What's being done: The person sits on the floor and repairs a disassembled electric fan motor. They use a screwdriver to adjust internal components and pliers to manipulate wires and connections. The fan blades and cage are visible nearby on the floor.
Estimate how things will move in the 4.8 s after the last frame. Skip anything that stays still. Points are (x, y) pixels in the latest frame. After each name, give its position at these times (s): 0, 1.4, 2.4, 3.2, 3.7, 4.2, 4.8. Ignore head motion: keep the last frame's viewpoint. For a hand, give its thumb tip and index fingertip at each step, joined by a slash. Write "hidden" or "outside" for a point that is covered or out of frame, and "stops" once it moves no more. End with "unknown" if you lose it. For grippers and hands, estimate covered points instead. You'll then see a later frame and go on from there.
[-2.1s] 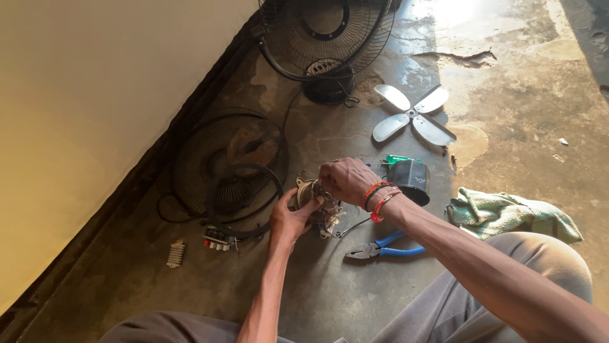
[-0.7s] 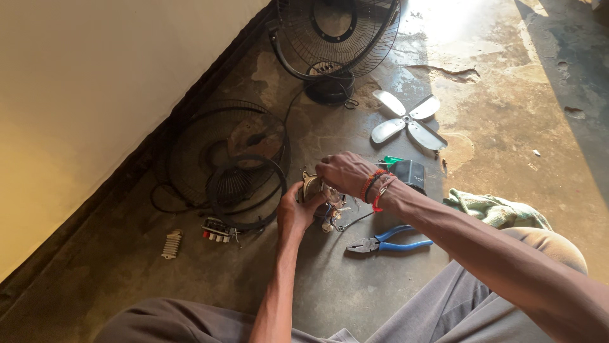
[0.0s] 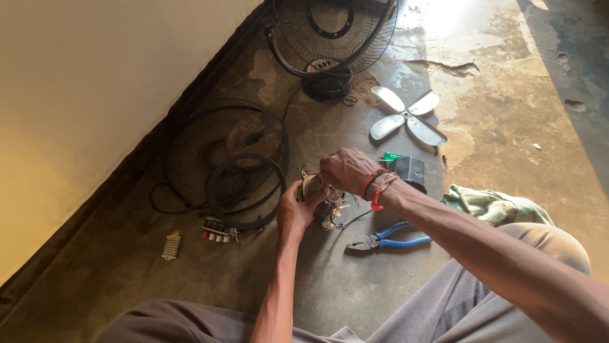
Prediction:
blue-handled pliers: (378, 241) (378, 241) (378, 241) (377, 238) (386, 181) (361, 170) (364, 174)
left hand: (328, 190)/(305, 183) (329, 193)/(307, 192) (330, 194)/(307, 190) (331, 192)/(302, 187) (315, 167)/(302, 173) (360, 177)/(365, 182) (332, 190)/(318, 193)
right hand: (324, 172)/(329, 172) (323, 174)/(330, 171) (331, 177)/(324, 174) (392, 230)/(392, 224) (427, 183)/(413, 183) (368, 188)/(360, 188) (377, 180)/(385, 185)

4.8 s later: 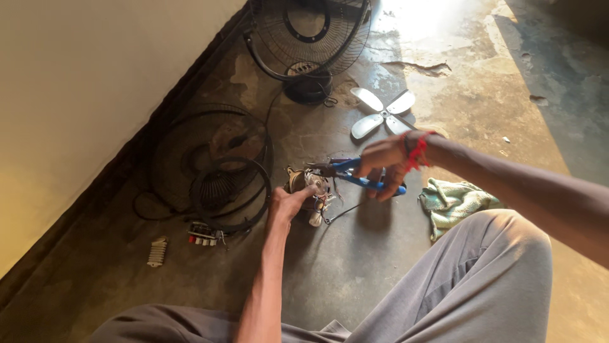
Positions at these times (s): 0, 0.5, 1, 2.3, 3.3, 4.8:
blue-handled pliers: (343, 171) (336, 163) (334, 162) (375, 183) (345, 231) (345, 231)
left hand: (313, 189)/(301, 193) (317, 190)/(291, 186) stops
right hand: (355, 176)/(363, 182) (367, 157)/(372, 158) (361, 159)/(368, 156) (395, 182)/(386, 177) (309, 171)/(312, 172) (311, 169)/(315, 168)

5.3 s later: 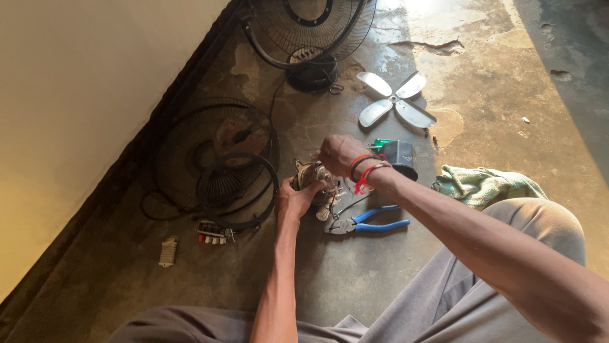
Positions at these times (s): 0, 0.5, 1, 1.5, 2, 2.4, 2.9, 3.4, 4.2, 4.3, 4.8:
fan motor with wires: (315, 178) (314, 179) (315, 178) (313, 178) (314, 178) (314, 180) (314, 179) (319, 180) (332, 174) stops
left hand: (323, 184)/(311, 183) (323, 184)/(308, 181) (325, 184)/(303, 181) (324, 184)/(302, 180) (323, 184)/(303, 181) (324, 186)/(300, 181) (323, 185)/(310, 184) (323, 185)/(298, 181) (309, 150)/(286, 150) (304, 148)/(288, 149) (269, 162)/(272, 187)
right hand: (318, 156)/(323, 155) (315, 162)/(318, 158) (318, 158)/(317, 152) (317, 163)/(321, 161) (317, 160)/(320, 158) (318, 158)/(327, 163) (321, 165)/(314, 161) (349, 163)/(345, 163) (363, 193)/(363, 195) (364, 181)/(364, 184) (376, 158)/(379, 153)

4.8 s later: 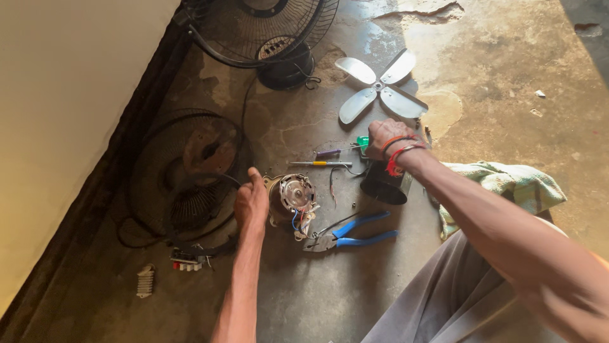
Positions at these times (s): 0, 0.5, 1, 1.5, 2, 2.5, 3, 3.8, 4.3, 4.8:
fan motor with wires: (292, 195) (292, 195) (282, 203) (290, 200) stops
small metal bracket: hidden hidden (336, 162) (306, 183) (297, 186) (298, 187) (297, 188) (304, 185) (310, 183) (310, 182)
small metal nut: (354, 205) (354, 205) (354, 205) (354, 205) hidden hidden hidden hidden (320, 194) (319, 195)
left hand: (252, 168)/(263, 191) (258, 201)/(258, 183) (257, 203)/(263, 190) (273, 181)/(273, 184) (288, 189)/(277, 185) (292, 186)/(268, 184) (290, 192)/(265, 188) (292, 190)/(267, 183) stops
right hand: (374, 147)/(378, 139) (373, 135)/(378, 134) (331, 159)/(337, 159) (308, 182)/(311, 185) (303, 184)/(308, 189) (301, 182)/(305, 188) (301, 183)/(304, 187) (356, 193)/(353, 194) (324, 197)/(322, 190) (320, 195)/(332, 202)

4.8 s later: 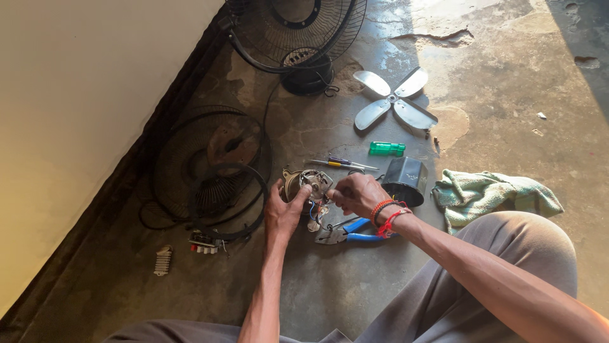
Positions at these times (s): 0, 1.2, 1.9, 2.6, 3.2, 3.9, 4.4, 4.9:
small metal bracket: (321, 182) (321, 182) (321, 183) (313, 187) (307, 185) (308, 180) (309, 177) (315, 179)
left hand: (308, 187)/(277, 179) (308, 188)/(277, 181) (309, 188)/(278, 181) (303, 200)/(284, 186) (304, 195)/(282, 183) (305, 190)/(282, 180) stops
right hand: (330, 193)/(341, 201) (333, 197)/(337, 198) (330, 195)/(338, 198) (334, 168)/(328, 164) (310, 172)/(306, 167) (299, 172)/(304, 169) (313, 164)/(312, 166) (319, 160)/(304, 159)

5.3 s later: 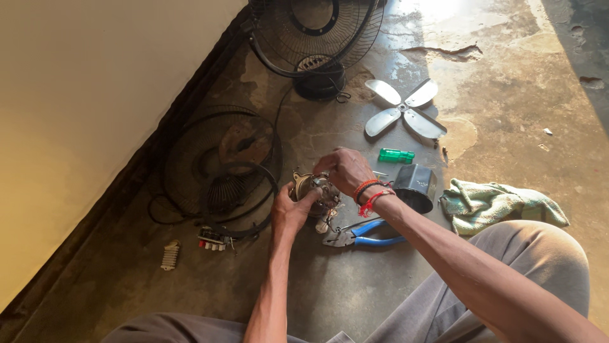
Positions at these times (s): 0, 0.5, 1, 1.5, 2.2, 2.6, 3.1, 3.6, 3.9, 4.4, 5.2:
left hand: (319, 192)/(290, 182) (320, 191)/(289, 182) (319, 190)/(290, 181) (319, 190)/(291, 180) (321, 190)/(291, 182) (317, 192)/(290, 182) (320, 191)/(291, 183) (322, 192)/(295, 182) (322, 191)/(292, 182) (334, 193)/(288, 185) (328, 191)/(323, 197)
right hand: (337, 172)/(317, 171) (338, 168)/(318, 163) (337, 172)/(321, 171) (338, 174)/(317, 170) (323, 174)/(319, 170) (317, 182)/(316, 170) (311, 177)/(317, 171) (314, 174)/(322, 170) (316, 176)/(322, 170) (339, 198)/(341, 194) (340, 198)/(347, 199)

